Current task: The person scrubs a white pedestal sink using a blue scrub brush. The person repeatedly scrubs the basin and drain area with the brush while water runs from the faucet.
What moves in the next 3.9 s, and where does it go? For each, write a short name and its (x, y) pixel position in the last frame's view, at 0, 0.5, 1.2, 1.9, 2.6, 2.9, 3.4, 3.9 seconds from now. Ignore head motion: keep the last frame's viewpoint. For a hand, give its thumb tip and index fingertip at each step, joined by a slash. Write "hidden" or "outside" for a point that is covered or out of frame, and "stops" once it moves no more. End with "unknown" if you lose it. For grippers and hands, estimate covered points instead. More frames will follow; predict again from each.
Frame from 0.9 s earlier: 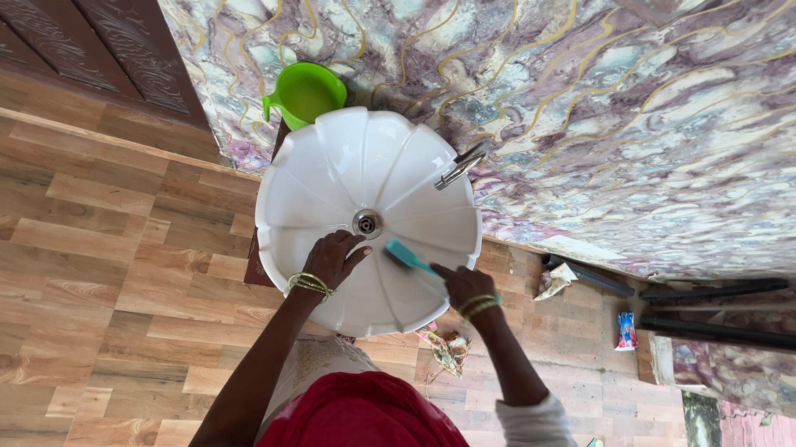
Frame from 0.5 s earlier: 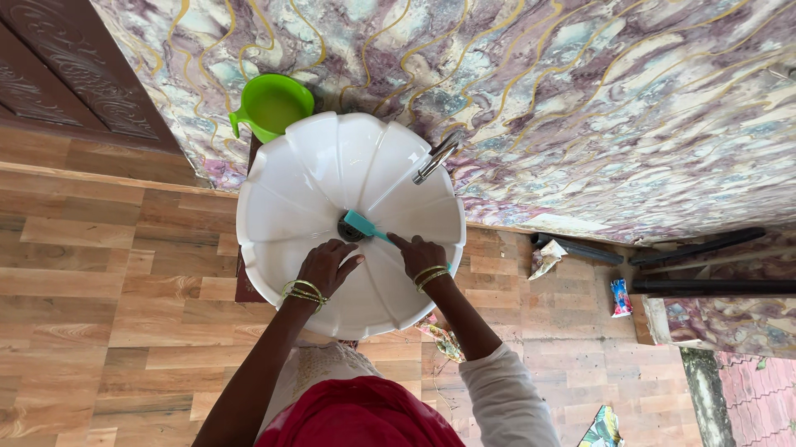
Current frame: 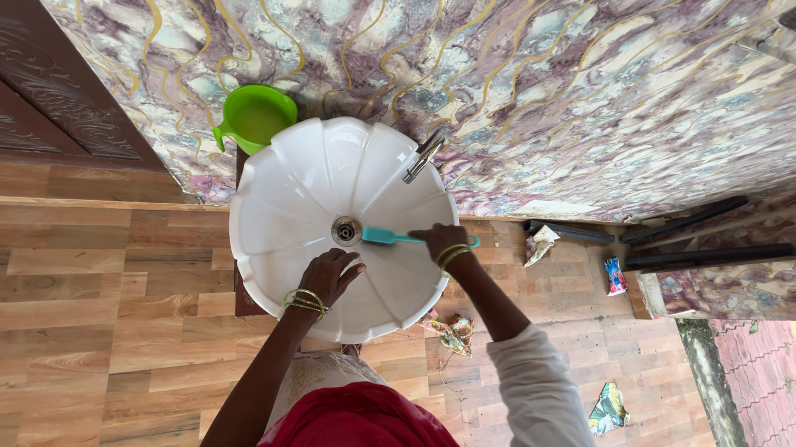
blue scrub brush: (393, 237) (414, 205) (388, 196) (369, 155) (355, 203) (352, 157) (320, 198) (321, 207)
left hand: (362, 267)/(355, 258) (361, 268)/(355, 260) (363, 268)/(357, 260) (353, 252)/(349, 235) (355, 246)/(353, 238) (358, 248)/(356, 243) (352, 245)/(333, 225) (351, 246)/(340, 230)
right hand: (431, 236)/(411, 232) (444, 211)/(426, 202) (409, 231)/(404, 207) (354, 200)/(370, 174) (357, 241)/(362, 215) (357, 203)/(361, 177) (345, 235)/(339, 214) (358, 235)/(346, 216)

